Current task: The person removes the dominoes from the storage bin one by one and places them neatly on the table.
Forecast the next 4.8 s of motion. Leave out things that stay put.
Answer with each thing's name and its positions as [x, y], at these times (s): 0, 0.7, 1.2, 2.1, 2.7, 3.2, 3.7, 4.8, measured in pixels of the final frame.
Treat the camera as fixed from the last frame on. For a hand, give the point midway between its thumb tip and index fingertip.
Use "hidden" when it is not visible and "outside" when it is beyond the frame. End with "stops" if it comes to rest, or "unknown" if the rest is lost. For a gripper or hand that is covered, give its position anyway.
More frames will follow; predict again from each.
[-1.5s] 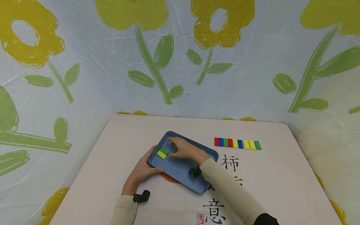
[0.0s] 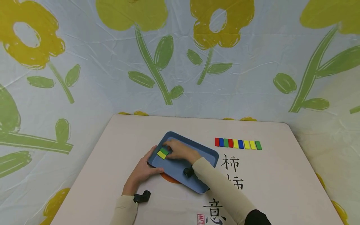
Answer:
green domino: [164, 151] [165, 151] [166, 152] [173, 148] [178, 146] [185, 143] [195, 142] [210, 140]
right hand: [164, 152] [163, 153] [164, 154] [171, 150] [177, 147] [184, 145] [195, 144] [209, 142]

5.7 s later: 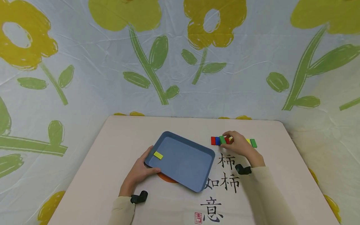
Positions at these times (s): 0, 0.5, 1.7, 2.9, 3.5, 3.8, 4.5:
green domino: [223, 140] [233, 142] [240, 144] [247, 143] [251, 143] [254, 143] [260, 143]
right hand: [223, 142] [233, 143] [240, 146] [247, 146] [251, 146] [254, 146] [260, 145]

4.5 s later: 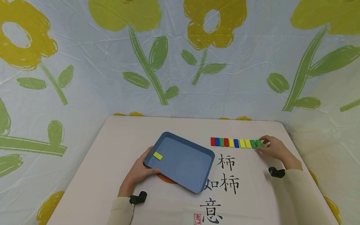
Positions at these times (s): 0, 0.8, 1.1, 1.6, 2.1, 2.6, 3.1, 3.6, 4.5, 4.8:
right hand: [260, 146] [260, 146] [260, 146] [255, 139] [235, 134] [206, 137] [175, 148] [161, 153] [156, 157] [156, 158]

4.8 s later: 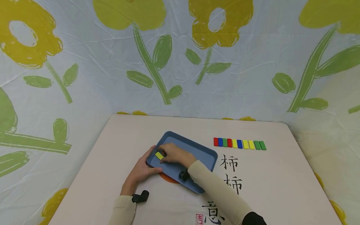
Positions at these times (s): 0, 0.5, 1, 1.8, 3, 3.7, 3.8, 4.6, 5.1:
yellow domino: [160, 156] [161, 156] [167, 151] [174, 145] [194, 139] [206, 137] [207, 137] [217, 137] [225, 138]
right hand: [159, 157] [159, 157] [165, 153] [173, 147] [193, 141] [206, 138] [207, 138] [217, 138] [226, 139]

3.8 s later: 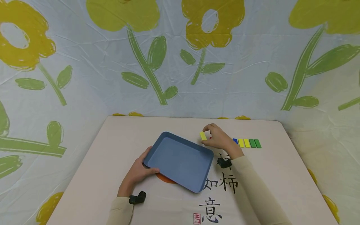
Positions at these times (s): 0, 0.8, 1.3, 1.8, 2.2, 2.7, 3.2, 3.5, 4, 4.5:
yellow domino: [203, 136] [213, 136] [221, 137] [229, 138] [233, 138] [242, 139] [253, 140] [258, 142] [263, 143] [263, 143]
right hand: [203, 138] [213, 138] [221, 138] [229, 139] [234, 140] [242, 140] [254, 142] [260, 144] [265, 145] [265, 145]

